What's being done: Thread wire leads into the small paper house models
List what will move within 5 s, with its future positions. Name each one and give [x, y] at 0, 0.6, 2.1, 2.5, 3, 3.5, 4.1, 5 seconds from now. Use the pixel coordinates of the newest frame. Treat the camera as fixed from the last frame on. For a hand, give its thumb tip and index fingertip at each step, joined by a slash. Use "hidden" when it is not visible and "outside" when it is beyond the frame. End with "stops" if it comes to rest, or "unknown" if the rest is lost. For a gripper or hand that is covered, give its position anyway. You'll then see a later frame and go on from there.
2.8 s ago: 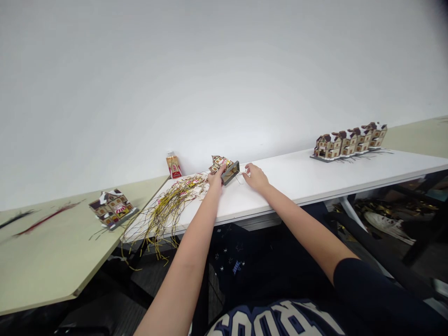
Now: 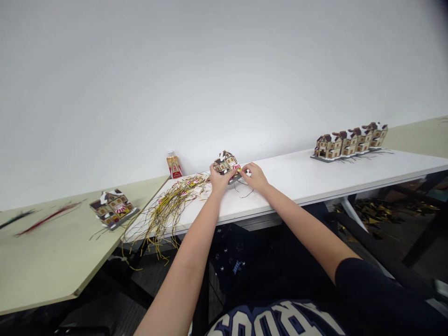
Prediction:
left hand: [234, 171]/[218, 163] [237, 173]/[221, 163] [238, 173]/[226, 167] stops
right hand: [240, 171]/[241, 173] [243, 172]/[243, 174] [243, 171]/[244, 168] [240, 172]/[243, 171] [240, 171]/[242, 172] [238, 174]/[240, 171] [236, 180]/[243, 170] [235, 181]/[242, 171]

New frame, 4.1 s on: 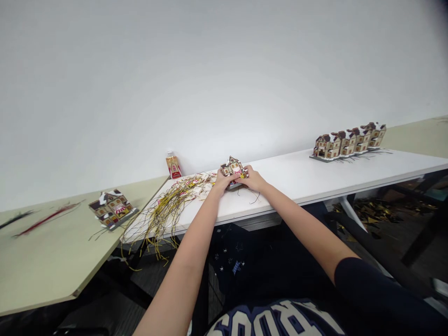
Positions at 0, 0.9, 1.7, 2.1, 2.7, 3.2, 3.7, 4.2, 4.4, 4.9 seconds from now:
small paper house model with wire leads: [233, 171] [233, 173] [232, 173] [232, 173] [234, 174] [234, 173] [234, 174] [234, 174] [233, 174] [216, 166]
left hand: [239, 174]/[228, 167] [239, 174]/[228, 168] [237, 174]/[227, 166] [237, 175]/[227, 166] [237, 172]/[230, 167] [238, 172]/[230, 167] [238, 173]/[230, 167] [236, 170]/[230, 167] [236, 170]/[229, 167] [220, 163]/[207, 158]
right hand: [236, 180]/[242, 170] [234, 182]/[242, 171] [235, 181]/[239, 172] [235, 181]/[239, 171] [237, 173]/[241, 173] [236, 172]/[241, 174] [237, 173]/[241, 175] [236, 173]/[240, 175] [236, 173]/[240, 176] [239, 171]/[239, 170]

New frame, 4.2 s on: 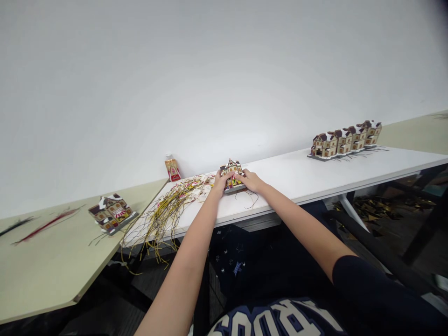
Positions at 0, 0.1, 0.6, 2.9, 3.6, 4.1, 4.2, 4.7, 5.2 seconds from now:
small paper house model with wire leads: [232, 175] [232, 176] [215, 168] [72, 239] stops
bundle of yellow and red wire leads: [169, 209] [169, 209] [169, 209] [169, 209] [169, 209] [169, 209] [186, 200] [184, 200] [182, 202]
left hand: [235, 171]/[228, 169] [234, 171]/[228, 169] [218, 165]/[206, 160] unknown

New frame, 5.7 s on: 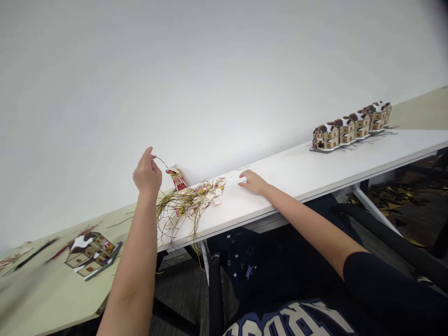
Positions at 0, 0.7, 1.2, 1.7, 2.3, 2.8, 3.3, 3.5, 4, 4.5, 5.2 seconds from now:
left hand: [153, 162]/[151, 148] [185, 192]/[184, 185] [179, 222]/[182, 220] [179, 221]/[178, 222] [184, 227]/[178, 228] [181, 215]/[180, 212] unknown

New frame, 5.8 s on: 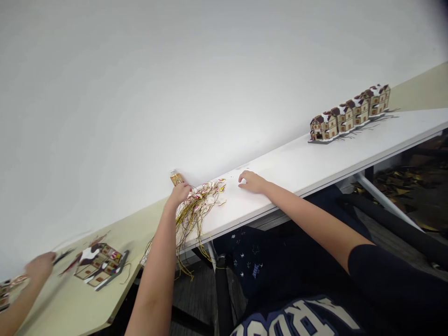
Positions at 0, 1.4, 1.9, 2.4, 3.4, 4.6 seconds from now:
small paper house model: [323, 128] [323, 128] [323, 128] [323, 128] [318, 128] [247, 169]
single thin wire lead: hidden [195, 177] [206, 168] [247, 174] [268, 179] [280, 168]
bundle of yellow and red wire leads: [191, 210] [188, 217] [191, 207] [194, 197] stops
left hand: [190, 189]/[193, 191] [189, 169]/[189, 170] unknown
right hand: [240, 185]/[239, 183] [201, 190]/[204, 187] [226, 169]/[228, 167] [272, 158]/[273, 159] [307, 160]/[302, 163] [293, 166]/[295, 167]

